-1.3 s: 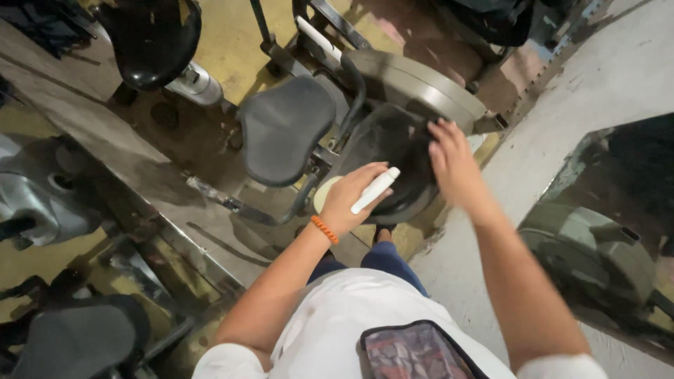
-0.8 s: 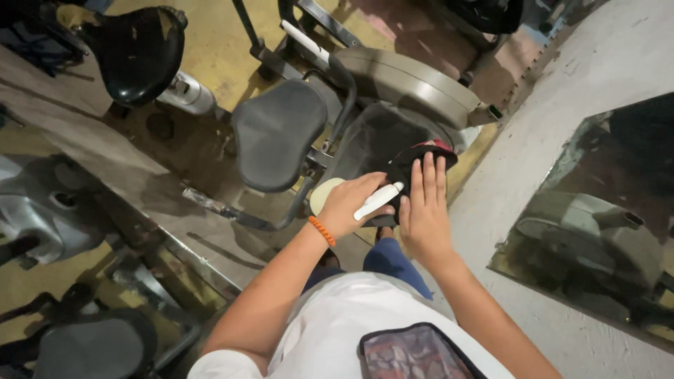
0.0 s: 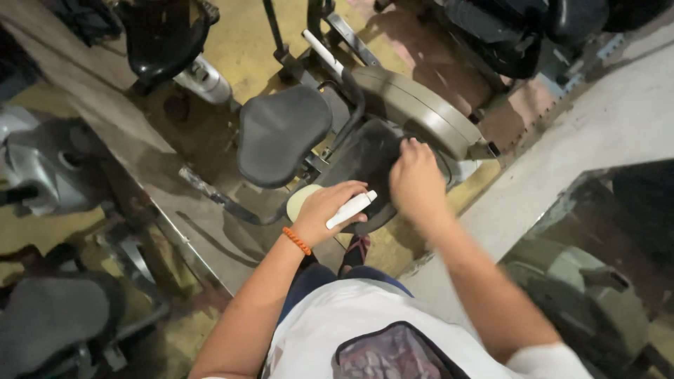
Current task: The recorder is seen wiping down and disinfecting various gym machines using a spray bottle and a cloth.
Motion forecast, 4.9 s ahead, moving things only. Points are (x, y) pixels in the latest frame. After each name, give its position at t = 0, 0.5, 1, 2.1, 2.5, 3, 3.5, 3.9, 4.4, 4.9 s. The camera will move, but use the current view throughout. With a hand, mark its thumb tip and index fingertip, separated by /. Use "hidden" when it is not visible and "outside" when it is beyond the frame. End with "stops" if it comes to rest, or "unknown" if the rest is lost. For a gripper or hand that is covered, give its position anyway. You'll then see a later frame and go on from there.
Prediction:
pale yellow spray bottle with white nozzle: (329, 207) (333, 210) (331, 205) (333, 202) (328, 202) (331, 204) (325, 204) (323, 206) (321, 205) (326, 171)
black cloth with red trim: (405, 160) (409, 162) (402, 175) (396, 154) (398, 181) (394, 163) (399, 179) (397, 161) (397, 156) (382, 144)
left hand: (369, 220)/(366, 193) (374, 245)/(366, 189) (371, 244)/(366, 189) (369, 242)/(366, 188) (366, 246)/(363, 187) (367, 244)/(365, 188) (361, 237)/(360, 189) (359, 237)/(354, 192) (350, 238)/(354, 188) (347, 171)/(351, 150)
right hand: (397, 168)/(399, 153) (384, 179)/(377, 186) (388, 194)/(381, 185) (396, 141)/(390, 146) (377, 192)/(372, 187) (402, 148)/(388, 140) (388, 184)/(381, 174) (380, 151)/(371, 153) (400, 138)/(384, 155) (380, 134)/(377, 151)

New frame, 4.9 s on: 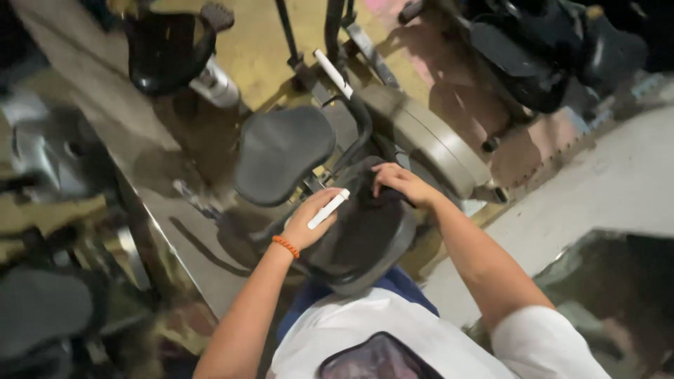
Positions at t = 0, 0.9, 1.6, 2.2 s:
pale yellow spray bottle with white nozzle: (316, 215) (327, 206) (317, 203) (313, 204)
black cloth with red trim: (379, 187) (371, 180) (361, 203) (366, 177)
left hand: (338, 217)/(344, 195) (352, 206)/(352, 182) (340, 199)/(336, 175) (337, 199)/(332, 176)
right hand: (378, 178)/(374, 193) (372, 183)/(366, 191) (356, 210)/(353, 216) (363, 187)/(354, 178)

